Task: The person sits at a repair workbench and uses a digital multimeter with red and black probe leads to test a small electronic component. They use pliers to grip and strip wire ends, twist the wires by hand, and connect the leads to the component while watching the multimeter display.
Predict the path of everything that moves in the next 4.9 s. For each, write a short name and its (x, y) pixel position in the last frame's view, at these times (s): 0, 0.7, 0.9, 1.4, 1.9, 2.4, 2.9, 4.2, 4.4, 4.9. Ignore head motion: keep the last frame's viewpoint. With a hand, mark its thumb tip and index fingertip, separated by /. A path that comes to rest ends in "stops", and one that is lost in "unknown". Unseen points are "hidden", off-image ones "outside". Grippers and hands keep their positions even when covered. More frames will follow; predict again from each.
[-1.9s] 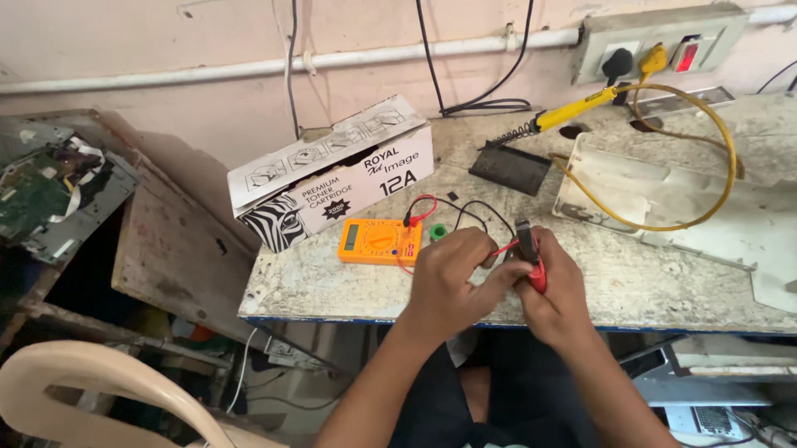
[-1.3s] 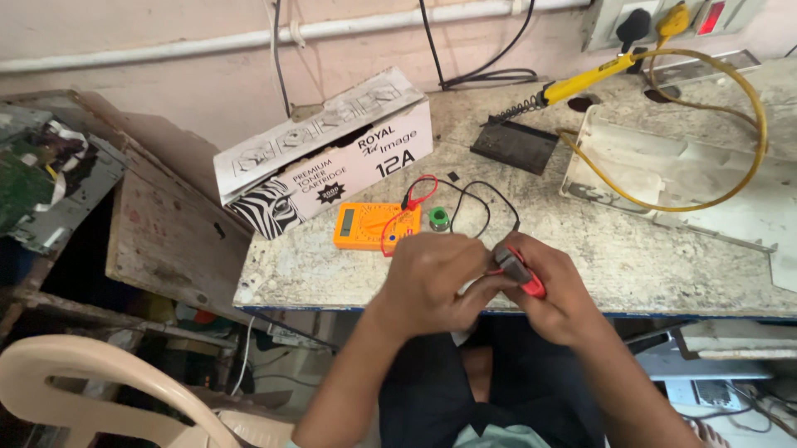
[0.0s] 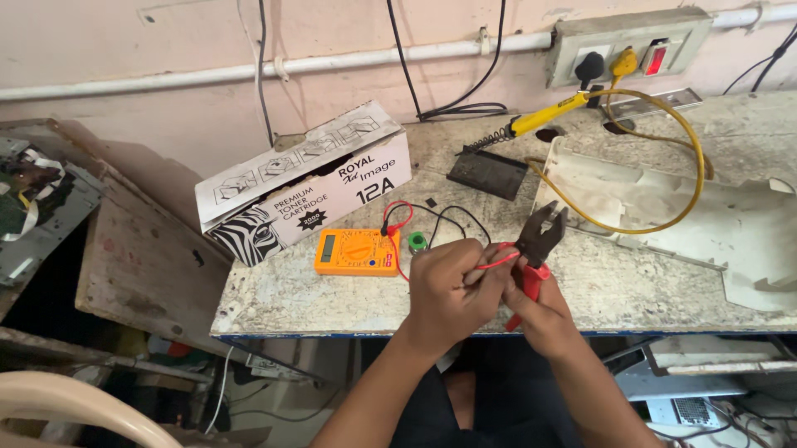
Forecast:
red-handled pliers: (534, 258) (508, 275) (507, 278) (506, 282) (511, 286) (523, 249) (528, 261) (513, 268) (514, 270) (522, 280)
red multimeter probe lead: (466, 281) (488, 277) (494, 278) (495, 281) (467, 296) (457, 289) (455, 287) (405, 283) stops
left hand: (509, 253)/(473, 280) (489, 284)/(479, 280) (495, 285)/(479, 287) (496, 288)/(476, 292) (496, 294)/(491, 295) (500, 246)/(467, 295) (500, 259)/(459, 287) (516, 295)/(507, 296) (509, 287)/(497, 295) (508, 289)/(501, 288)
right hand: (505, 285)/(488, 260) (488, 301)/(474, 265) (488, 306)/(477, 263) (487, 309)/(478, 268) (489, 318)/(469, 295) (517, 266)/(488, 268) (506, 284)/(492, 260) (487, 300)/(466, 250) (482, 298)/(463, 250) (487, 299)/(473, 278)

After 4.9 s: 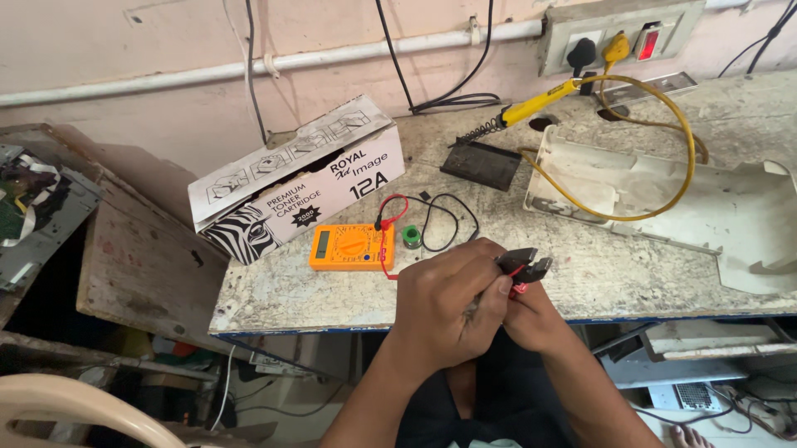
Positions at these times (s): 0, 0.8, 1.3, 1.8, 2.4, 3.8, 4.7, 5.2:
red-handled pliers: (519, 270) (526, 277) (525, 282) (518, 283) (516, 276) (521, 275) (522, 289) (504, 261)
red multimeter probe lead: (395, 277) (396, 274) (408, 280) (419, 283) (408, 281) (403, 279) (391, 273) (459, 302)
left hand: (501, 280)/(495, 279) (521, 304)/(501, 294) (511, 298)/(501, 310) (513, 301)/(511, 326) (523, 298)/(505, 307) (520, 304)/(511, 295) (519, 323)/(484, 315) (489, 278)/(453, 301)
right hand: (485, 290)/(470, 269) (493, 298)/(475, 270) (485, 293)/(473, 265) (498, 311)/(472, 251) (507, 294)/(473, 252) (502, 292)/(476, 253) (501, 319)/(479, 300) (489, 297)/(473, 278)

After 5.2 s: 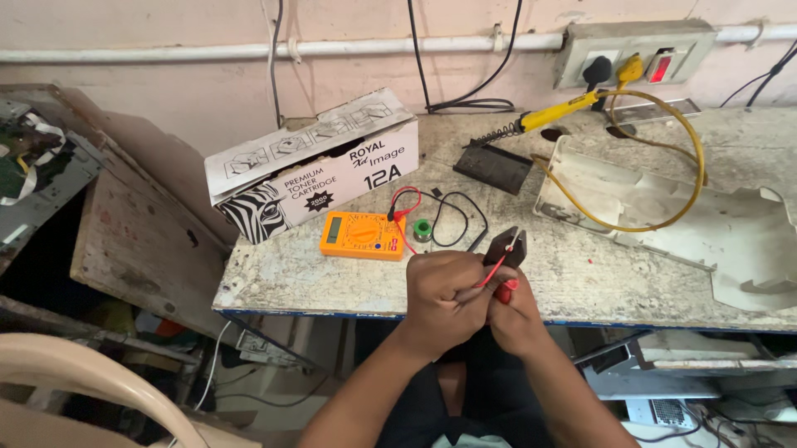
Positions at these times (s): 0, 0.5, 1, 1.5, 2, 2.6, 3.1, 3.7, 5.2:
red-handled pliers: (504, 264) (503, 259) (514, 261) (518, 272) (517, 267) (527, 275) (538, 275) (518, 261) (521, 251)
red multimeter probe lead: (463, 296) (452, 285) (417, 268) (422, 275) (419, 278) (424, 274) (433, 271) (418, 265) (427, 255)
left hand: (494, 276)/(458, 295) (496, 259)/(479, 265) (486, 285)/(482, 301) (494, 300)/(483, 322) (496, 290)/(500, 315) (514, 296)/(512, 297) (532, 290)/(526, 297) (528, 294)/(520, 276) (526, 287)/(490, 294)
right hand: (486, 297)/(472, 278) (499, 276)/(483, 256) (493, 258)/(510, 216) (489, 270)/(517, 227) (495, 260)/(512, 221) (492, 294)/(509, 238) (512, 282)/(506, 257) (501, 274)/(478, 229) (508, 287)/(492, 277)

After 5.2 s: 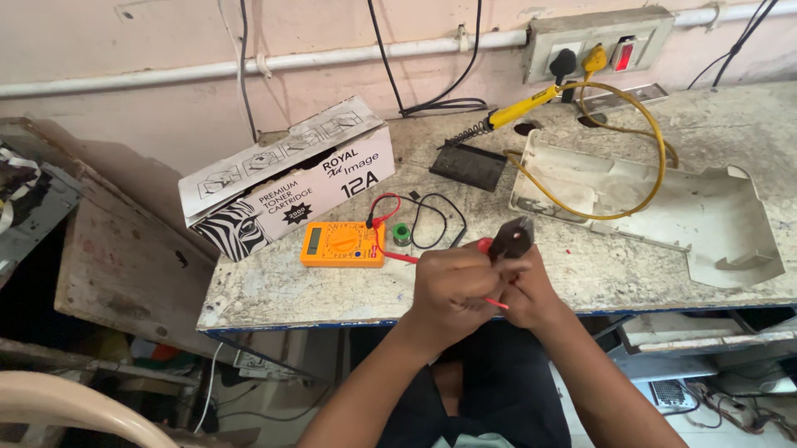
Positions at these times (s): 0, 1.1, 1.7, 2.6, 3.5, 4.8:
red-handled pliers: (506, 246) (523, 231) (516, 231) (511, 244) (524, 233) (513, 244)
red multimeter probe lead: (408, 259) (382, 261) (380, 259) (432, 278) (365, 253) (379, 256)
left hand: (509, 282)/(474, 292) (494, 257)/(450, 268) (484, 255)/(463, 239) (459, 249)/(456, 239) (434, 244)/(435, 244) (466, 260)/(461, 255)
right hand: (495, 284)/(479, 274) (505, 239)/(476, 251) (492, 250)/(478, 225) (492, 234)/(493, 215) (547, 243)/(538, 213) (523, 247)/(511, 214)

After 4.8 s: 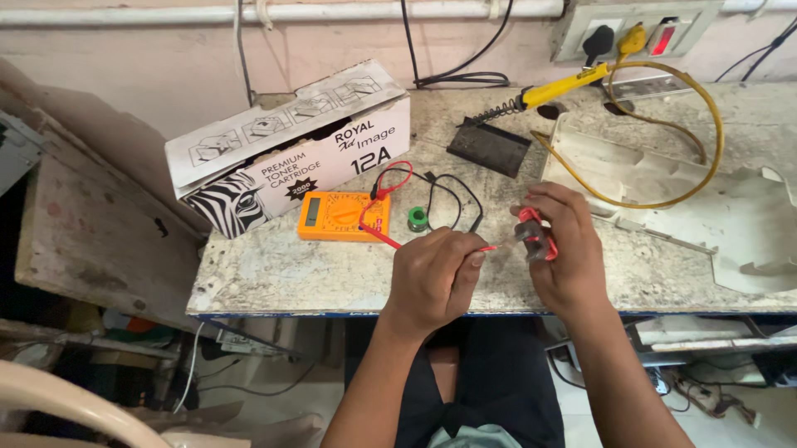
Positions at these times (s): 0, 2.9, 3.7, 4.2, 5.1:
red-handled pliers: (536, 236) hidden outside stops
left hand: (485, 251)/(479, 245) (482, 240)/(481, 233) (484, 254)/(487, 247) (483, 254)/(483, 246) (494, 250)/(469, 260)
right hand: (538, 238)/(530, 203) (748, 191)/(771, 182) (498, 246)/(498, 237) (513, 248)/(522, 210) (500, 245)/(503, 244)

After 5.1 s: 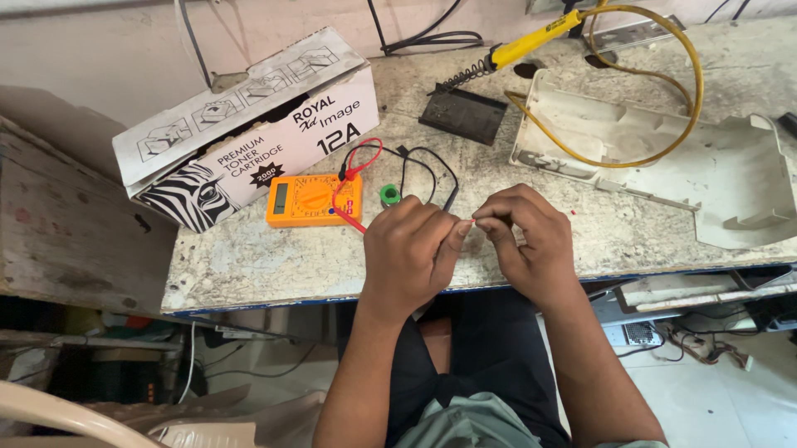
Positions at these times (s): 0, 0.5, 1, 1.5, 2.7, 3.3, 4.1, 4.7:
maroon-handled wire stripper: hidden hidden hidden hidden (676, 212) (503, 239) (479, 239) (477, 228)
left hand: (473, 223)/(449, 235) (473, 223)/(434, 244) (475, 238)/(461, 214) (452, 211)/(447, 204) (446, 212)/(442, 207) (447, 221)/(453, 192) (446, 211)/(435, 196) (431, 203)/(438, 191)
right hand: (482, 217)/(483, 216) (485, 216)/(485, 213) (488, 214)/(487, 209) (511, 201)/(508, 201) (732, 242)/(602, 187) (495, 232)/(481, 220) (481, 275)/(478, 206) (465, 246)/(464, 194)

